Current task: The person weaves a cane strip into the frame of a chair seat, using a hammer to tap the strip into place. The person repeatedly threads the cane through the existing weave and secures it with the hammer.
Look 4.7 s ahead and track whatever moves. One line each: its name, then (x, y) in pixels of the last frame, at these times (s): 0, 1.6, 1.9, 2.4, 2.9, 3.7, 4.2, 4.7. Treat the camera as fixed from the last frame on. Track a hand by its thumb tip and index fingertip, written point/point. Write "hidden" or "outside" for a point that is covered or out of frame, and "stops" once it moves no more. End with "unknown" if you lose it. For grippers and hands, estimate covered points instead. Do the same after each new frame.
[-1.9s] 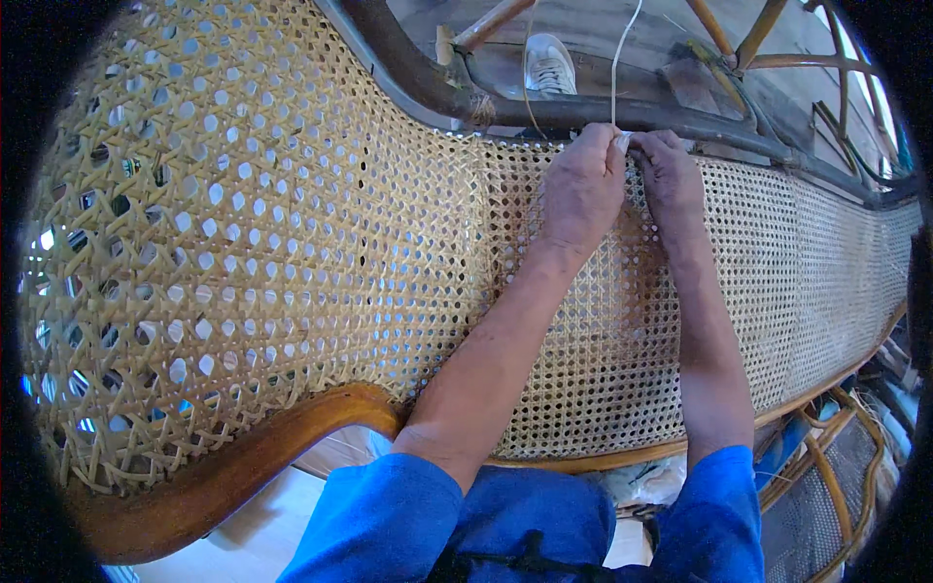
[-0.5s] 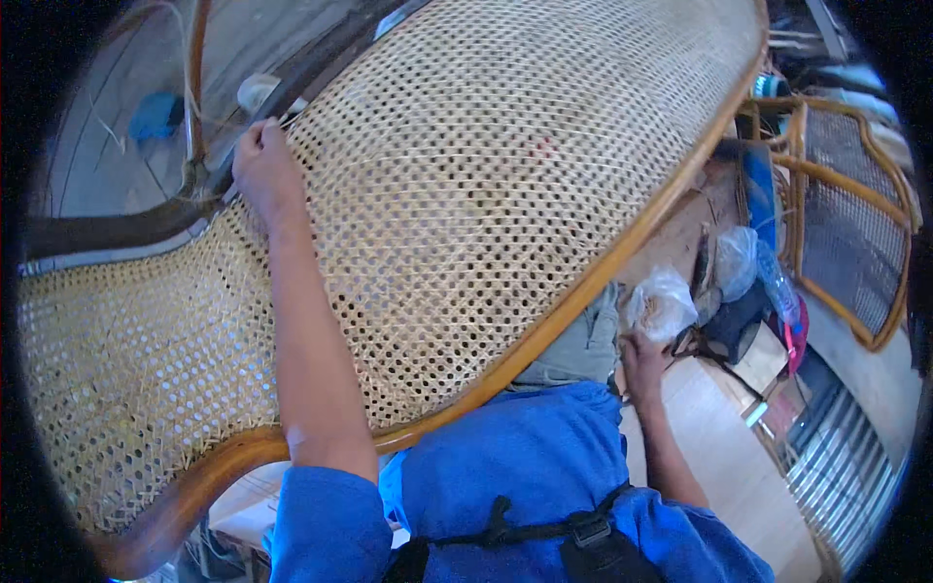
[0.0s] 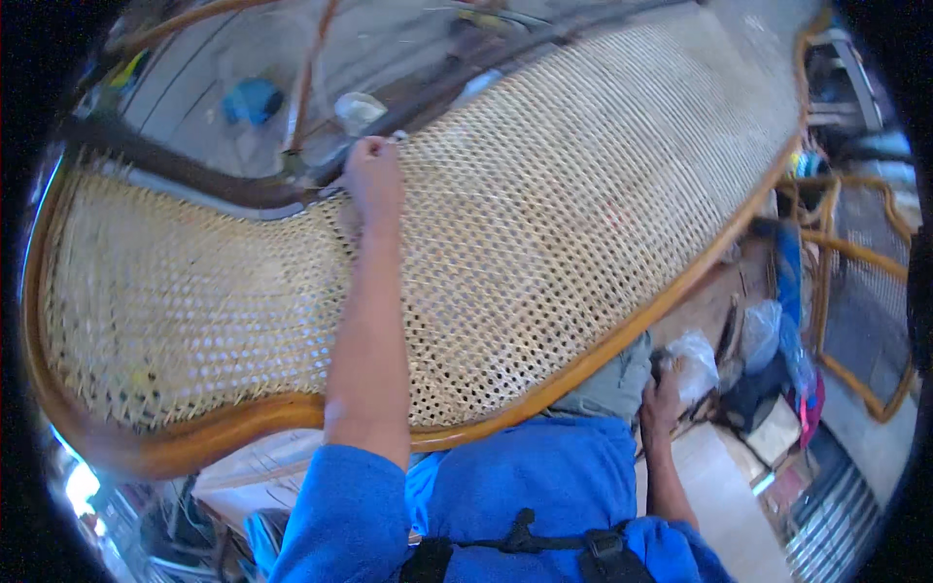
hammer with dark blue grip: hidden (507, 156) (504, 173) (558, 143) (541, 135) (553, 140) stops
long thin cane strip: hidden (363, 89) (364, 90) (266, 127) stops
bunch of small wooden pegs: hidden hidden hidden hidden (434, 192) (453, 190) (458, 189) hidden
left hand: (386, 142)/(382, 143) (400, 136)/(397, 142) (403, 139)/(399, 145) (368, 157)/(404, 155) (381, 174)/(421, 154) (416, 166)/(443, 149) (399, 166)/(455, 144) (467, 165)/(484, 177)
right hand: (649, 374)/(655, 362) (486, 176)/(499, 162) (488, 185)/(503, 175) (552, 161)/(553, 129) (530, 145)/(527, 125) (477, 181)/(462, 164) (471, 192)/(459, 176) (486, 158)/(484, 149)

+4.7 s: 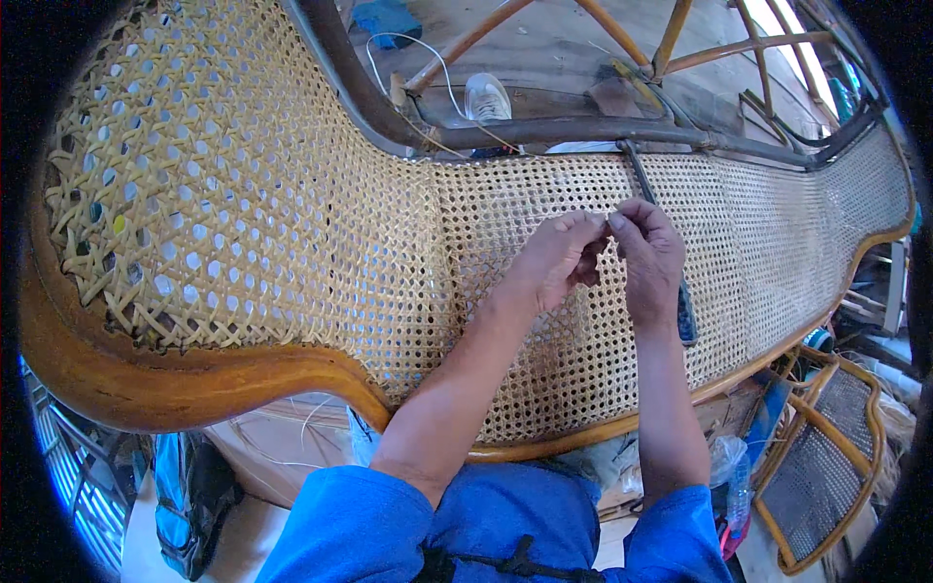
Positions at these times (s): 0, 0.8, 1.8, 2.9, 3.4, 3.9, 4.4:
hammer with dark blue grip: (674, 262) (674, 262) (674, 262) (674, 262) (674, 262) (674, 262) (630, 249)
long thin cane strip: (440, 55) (440, 55) (504, 62) (553, 112) (549, 94) (518, 91) (520, 83)
left hand: (600, 216)/(605, 233) (531, 153)/(525, 182) (523, 142)/(517, 142) (533, 145)/(531, 140) (533, 146)/(529, 144) (525, 143)/(519, 145) (526, 144)/(520, 141)
right hand: (617, 219)/(619, 210) (577, 161)/(576, 162) (552, 154)/(552, 145) (564, 162)/(550, 146) (564, 166)/(549, 148) (619, 166)/(630, 148) (624, 245)/(625, 250)

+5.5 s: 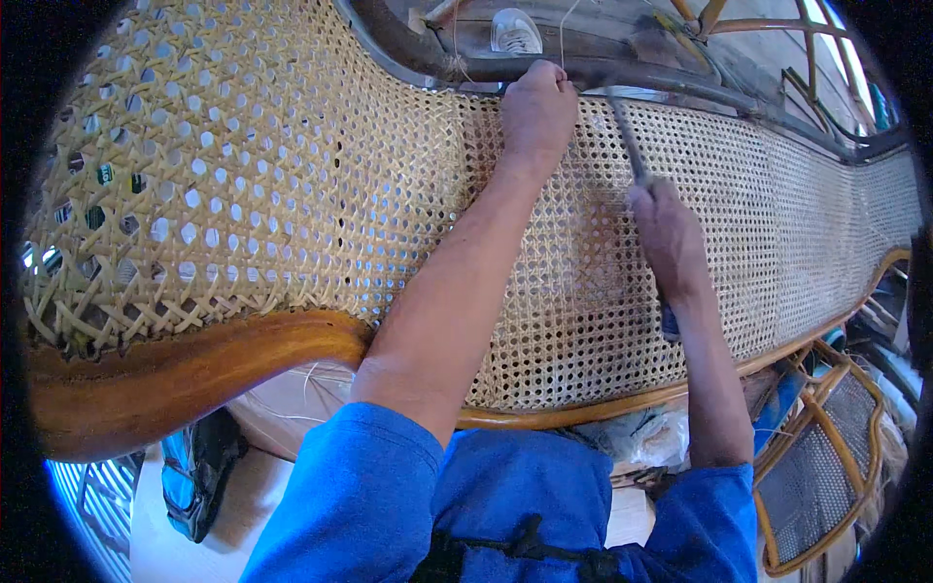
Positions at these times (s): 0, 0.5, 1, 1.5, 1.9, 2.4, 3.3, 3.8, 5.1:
hammer with dark blue grip: (646, 197) (685, 190) (680, 202) stops
long thin cane strip: (564, 20) outside stops
bunch of small wooden pegs: hidden (565, 160) (582, 169) hidden hidden hidden hidden hidden hidden
dark metal snips: hidden hidden hidden hidden (628, 503) (596, 457) (638, 475) (635, 461) hidden
left hand: (568, 81)/(558, 78) (512, 104)/(574, 121) (519, 115)/(596, 136) (676, 283)/(676, 288) (663, 410)/(670, 397) (654, 424)/(652, 415) (642, 447)/(638, 443) (642, 450)/(639, 441) (649, 328)/(644, 314)
right hand: (638, 187)/(646, 193) (679, 191)/(699, 178) (612, 195)/(606, 180) (692, 301)/(691, 291) (697, 446)/(692, 436) (586, 464)/(593, 458) (629, 458)/(629, 442) (627, 449)/(623, 442) (660, 332)/(667, 318)

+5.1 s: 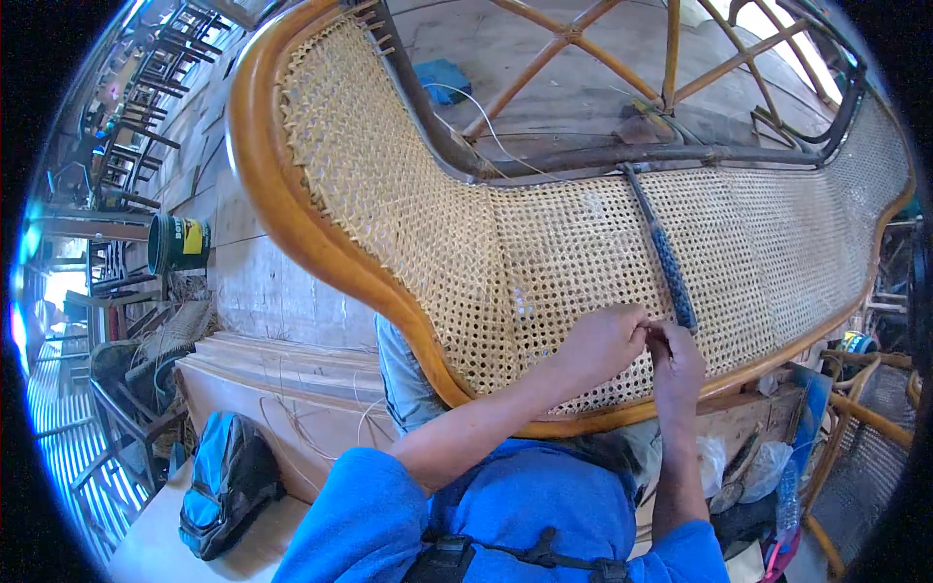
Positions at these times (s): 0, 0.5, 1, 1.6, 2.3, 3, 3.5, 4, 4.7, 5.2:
long thin cane strip: (469, 98) (469, 98) (546, 122) (532, 129) (483, 126) (481, 126) (550, 124) (539, 137) (537, 149) (528, 139)
left hand: (641, 331)/(638, 326) (547, 185)/(552, 199) (560, 171)/(554, 173) (556, 174)/(549, 174) (562, 179)/(557, 177) (564, 178)/(559, 177) (566, 175)/(561, 173) (571, 176)/(566, 173) (558, 175)/(552, 173) (563, 175)/(552, 176)
right hand: (654, 339)/(656, 324) (619, 220)/(620, 215) (583, 180)/(584, 173) (583, 186)/(577, 177) (576, 182)/(572, 174) (584, 189)/(572, 178) (585, 190)/(578, 177) (584, 186)/(577, 176) (584, 186)/(577, 178) (658, 235)/(661, 228)

